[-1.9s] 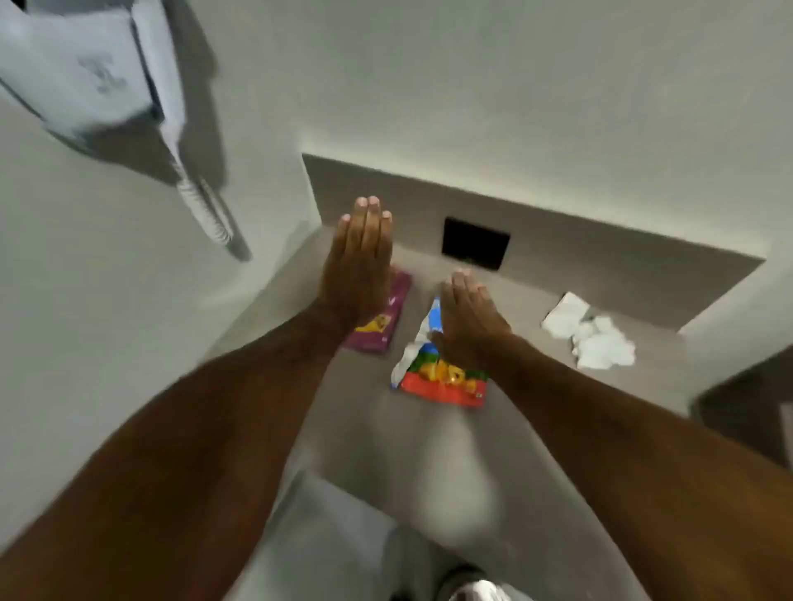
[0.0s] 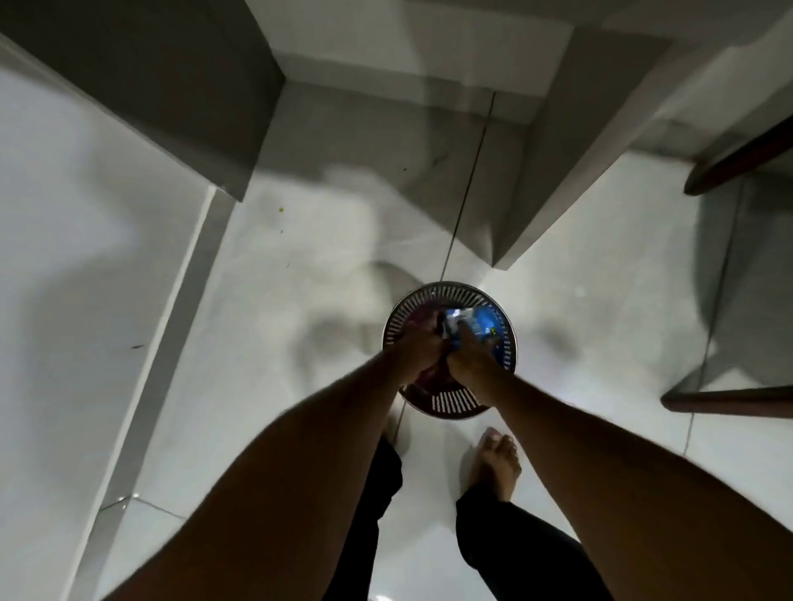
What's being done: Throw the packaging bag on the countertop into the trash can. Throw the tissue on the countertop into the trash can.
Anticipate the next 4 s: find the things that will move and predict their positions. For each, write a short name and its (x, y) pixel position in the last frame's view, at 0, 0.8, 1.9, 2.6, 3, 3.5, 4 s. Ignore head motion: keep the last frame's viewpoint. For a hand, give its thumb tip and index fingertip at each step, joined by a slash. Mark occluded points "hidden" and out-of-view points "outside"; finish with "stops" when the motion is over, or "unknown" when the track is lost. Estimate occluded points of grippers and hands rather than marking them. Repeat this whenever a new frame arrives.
purple snack bag: (423, 332) (463, 347) stops
blue and orange snack bag: (475, 327) (499, 330) stops
crumpled white tissue: hidden hidden hidden hidden (463, 348) (448, 320) (448, 320)

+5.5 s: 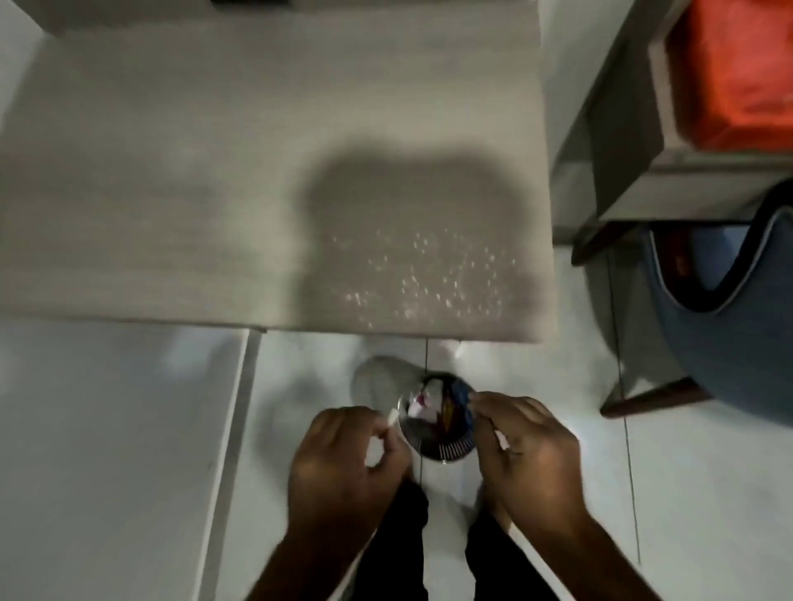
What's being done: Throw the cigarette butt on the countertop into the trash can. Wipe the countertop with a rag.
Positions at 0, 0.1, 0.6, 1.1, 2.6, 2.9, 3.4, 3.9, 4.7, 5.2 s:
longer white cigarette butt: (393, 418) (419, 433) hidden hidden hidden hidden hidden hidden hidden hidden
coral red rag: (750, 56) (750, 56) (750, 56) (750, 56) outside (669, 218) (487, 421) (478, 427) (541, 167) (468, 136)
round metal trash can: (439, 418) (439, 418) (439, 418) (439, 418) (439, 418) (439, 418) (439, 418) (427, 412) (441, 425) (398, 412)
left hand: (384, 431)/(382, 438) (412, 446)/(410, 450) (432, 417)/(425, 394) (339, 438)/(333, 394) (560, 99)/(516, 52) (552, 222)/(547, 163) (418, 444)/(383, 440) (414, 441)/(412, 439) (415, 461)/(403, 459) unknown
right hand: (487, 415)/(471, 402) (478, 432)/(468, 423) (462, 417)/(461, 402) (401, 433)/(379, 390) outside (717, 195)/(726, 174) (486, 422)/(491, 403) (480, 423)/(475, 395) (526, 180)/(477, 160) unknown

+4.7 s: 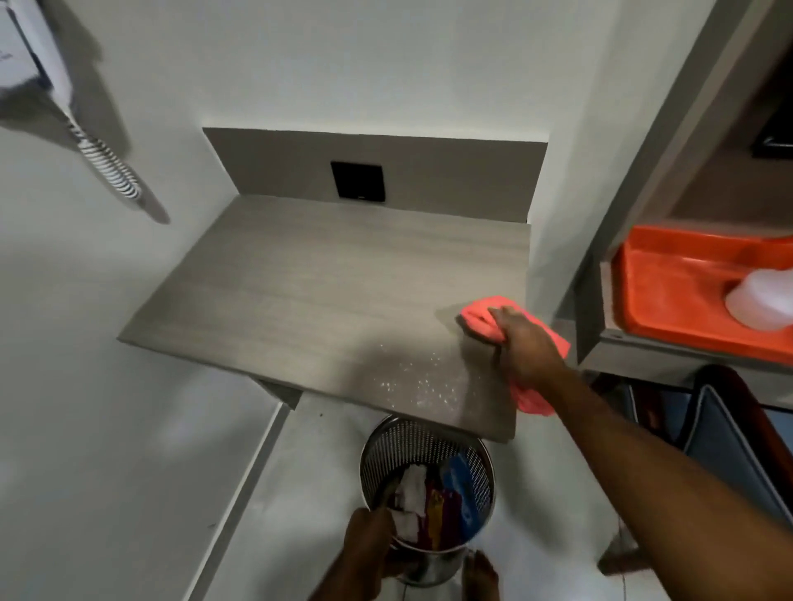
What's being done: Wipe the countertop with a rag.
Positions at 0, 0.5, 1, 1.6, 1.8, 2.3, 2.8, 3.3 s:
coral red rag: (508, 335) (474, 309) (445, 287) (412, 503) (431, 520) (441, 521) (421, 436) (592, 303)
round metal trash can: (428, 489) (400, 472) (374, 456) (385, 519) (414, 530) (438, 536) (436, 541) hidden

